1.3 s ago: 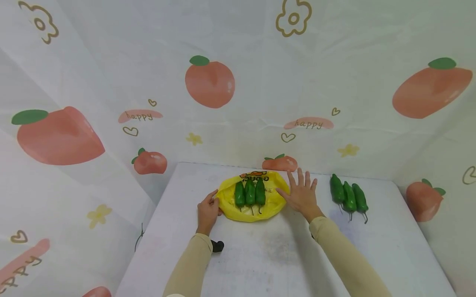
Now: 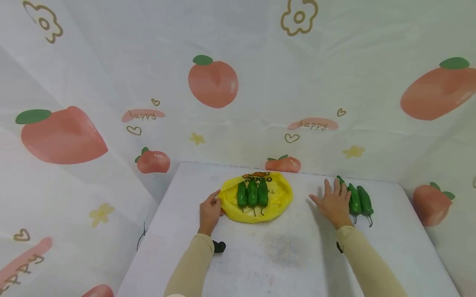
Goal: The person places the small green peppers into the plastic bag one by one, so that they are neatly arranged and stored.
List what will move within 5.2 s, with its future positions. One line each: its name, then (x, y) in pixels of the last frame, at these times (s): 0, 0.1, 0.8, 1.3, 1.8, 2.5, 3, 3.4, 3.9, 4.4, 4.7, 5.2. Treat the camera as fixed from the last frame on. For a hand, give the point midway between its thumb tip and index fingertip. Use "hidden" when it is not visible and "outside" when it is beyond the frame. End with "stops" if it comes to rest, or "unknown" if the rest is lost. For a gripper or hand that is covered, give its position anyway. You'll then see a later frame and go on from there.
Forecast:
small green pepper: (343, 189) (343, 189) (340, 187) (334, 188) (331, 187) (324, 191) (317, 191) (310, 190) (301, 187) (291, 185) (285, 183) (276, 183)
right hand: (319, 189) (321, 189) (334, 187) (337, 188) (335, 190) (326, 190) (318, 189) (311, 187) (302, 185) (291, 183) (284, 182) (274, 182)

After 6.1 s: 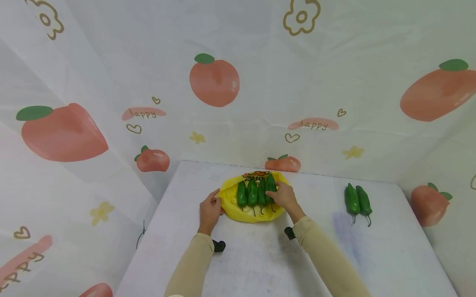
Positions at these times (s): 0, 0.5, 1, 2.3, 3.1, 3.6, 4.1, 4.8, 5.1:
right hand: (270, 189) (269, 191) (268, 187) (284, 187) (305, 187) (319, 190) (333, 194) (347, 195) (349, 196)

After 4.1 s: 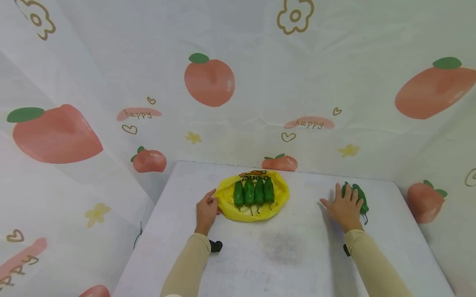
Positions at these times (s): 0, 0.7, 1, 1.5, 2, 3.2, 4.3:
small green pepper: (348, 196) (346, 195) (344, 196) (340, 196) (333, 198) (309, 190) (278, 189)
right hand: (330, 193) (344, 193) (346, 195) (342, 198) (336, 199) (310, 189) (277, 188)

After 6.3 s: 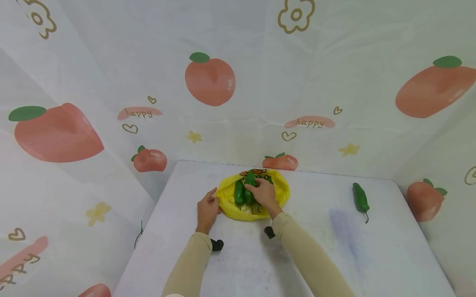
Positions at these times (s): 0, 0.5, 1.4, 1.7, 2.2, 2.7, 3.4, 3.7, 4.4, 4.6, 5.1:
right hand: (248, 183) (247, 182) (250, 179) (253, 180) (261, 181) (271, 182) (285, 184) (292, 185) (311, 189) (317, 191) (333, 194)

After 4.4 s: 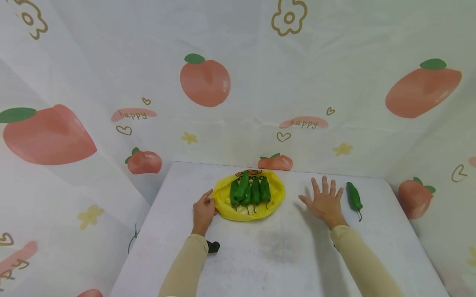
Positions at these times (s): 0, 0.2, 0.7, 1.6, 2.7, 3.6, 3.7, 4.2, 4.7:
small green pepper: (354, 196) (354, 196) (354, 196) (354, 196) (353, 195) (345, 195) (344, 193) (334, 192) (326, 191)
right hand: (306, 188) (312, 190) (328, 193) (351, 193) (357, 199) (350, 199) (348, 197) (338, 193) (326, 192)

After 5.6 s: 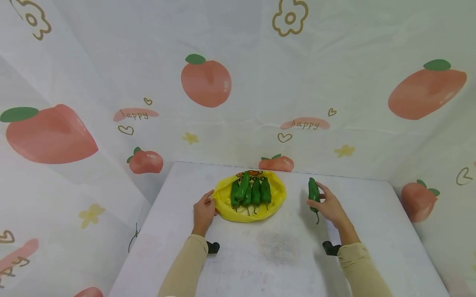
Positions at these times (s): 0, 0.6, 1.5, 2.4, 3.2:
small green pepper: (314, 195) (304, 191) (286, 188) (267, 186) (257, 187)
right hand: (311, 193) (301, 189) (283, 186) (264, 184) (254, 182)

